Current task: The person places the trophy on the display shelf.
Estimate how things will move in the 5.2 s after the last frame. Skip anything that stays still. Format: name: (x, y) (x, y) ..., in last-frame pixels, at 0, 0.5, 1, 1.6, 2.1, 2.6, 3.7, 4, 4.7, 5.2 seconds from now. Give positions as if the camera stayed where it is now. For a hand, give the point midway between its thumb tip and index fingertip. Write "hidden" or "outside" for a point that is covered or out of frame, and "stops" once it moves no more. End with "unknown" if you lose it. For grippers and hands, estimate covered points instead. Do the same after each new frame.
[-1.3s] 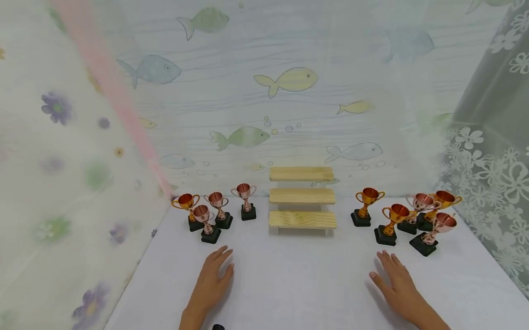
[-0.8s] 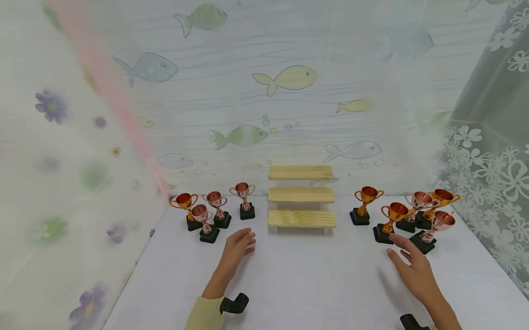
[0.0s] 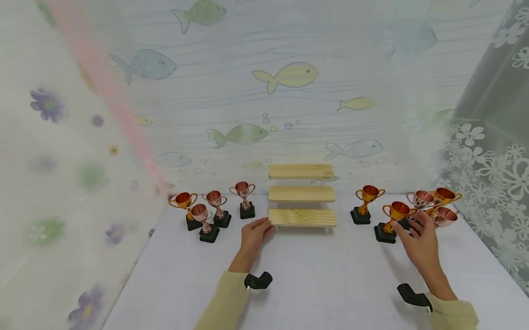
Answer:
gold trophy with black base: (393, 222) (391, 221) (389, 222) (388, 223) (379, 214) (351, 180) (287, 150) (284, 151) stops
right hand: (406, 214) (402, 210) (392, 211) (390, 211) (383, 201) (353, 168) (287, 136) (282, 137) (278, 139) (280, 142)

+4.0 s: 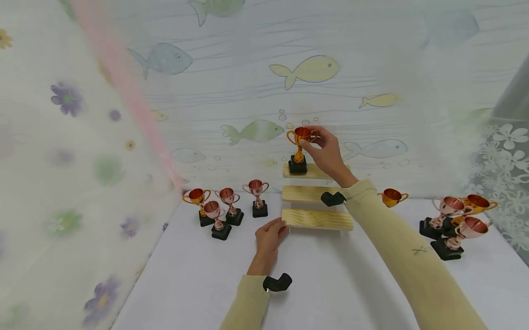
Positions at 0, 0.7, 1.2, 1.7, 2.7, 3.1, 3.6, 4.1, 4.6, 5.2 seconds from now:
right hand: (300, 135) (295, 137) (297, 140) (318, 160) (364, 210) (393, 206) (396, 192) (388, 190) (384, 194) (384, 190)

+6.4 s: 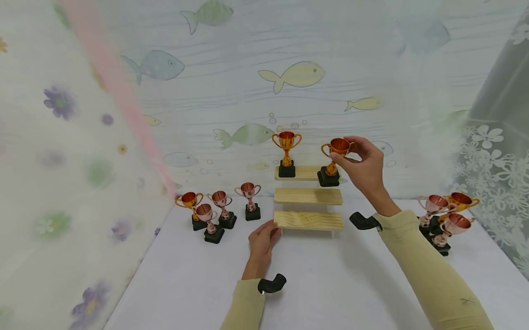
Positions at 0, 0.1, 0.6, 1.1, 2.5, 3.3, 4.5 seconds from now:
gold trophy with black base: (334, 162) (328, 159) (314, 153) (310, 154) stops
right hand: (336, 147) (330, 144) (313, 137) (307, 139) (328, 179) (424, 215) (459, 225)

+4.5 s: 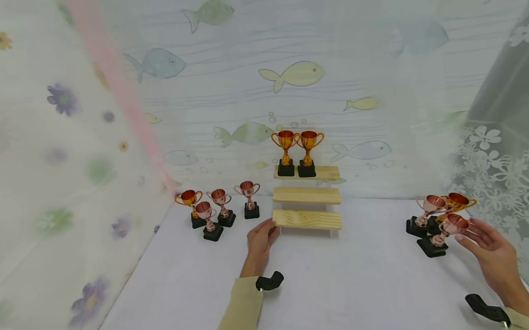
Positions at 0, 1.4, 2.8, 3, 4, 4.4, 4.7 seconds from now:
rose-pink trophy with black base: (443, 235) (427, 242) (351, 154) (343, 152) (329, 153) stops
right hand: (456, 225) (435, 226) (356, 140) (347, 137) (329, 140) (348, 150) (390, 157)

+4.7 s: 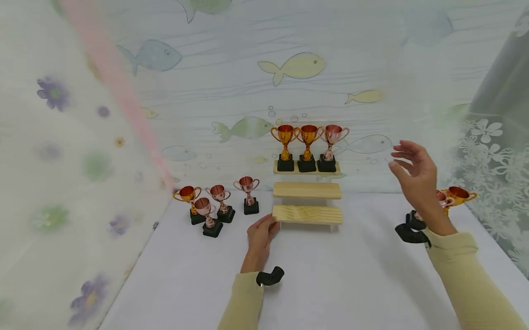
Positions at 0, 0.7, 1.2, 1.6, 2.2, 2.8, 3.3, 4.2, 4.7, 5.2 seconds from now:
rose-pink trophy with black base: (426, 203) (426, 203) (426, 211) (424, 210) (410, 209) (358, 190) (325, 174) (313, 173) (295, 174) (287, 173)
right hand: (391, 151) (451, 196) (439, 198) (430, 198) (410, 200) (360, 182) (327, 166) (313, 161) (294, 162) (284, 160)

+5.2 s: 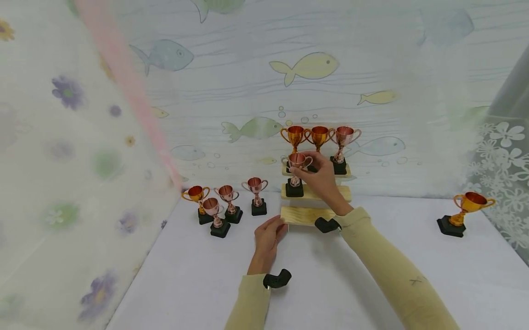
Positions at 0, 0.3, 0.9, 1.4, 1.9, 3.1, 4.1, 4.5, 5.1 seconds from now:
gold trophy with black base: (462, 214) (462, 214) (462, 214) (462, 214) (462, 214) (468, 218) (436, 227) (411, 230) (367, 201)
right hand: (293, 162) (293, 162) (293, 166) (320, 186) (396, 216) (464, 203) (435, 209) (408, 209) (366, 181)

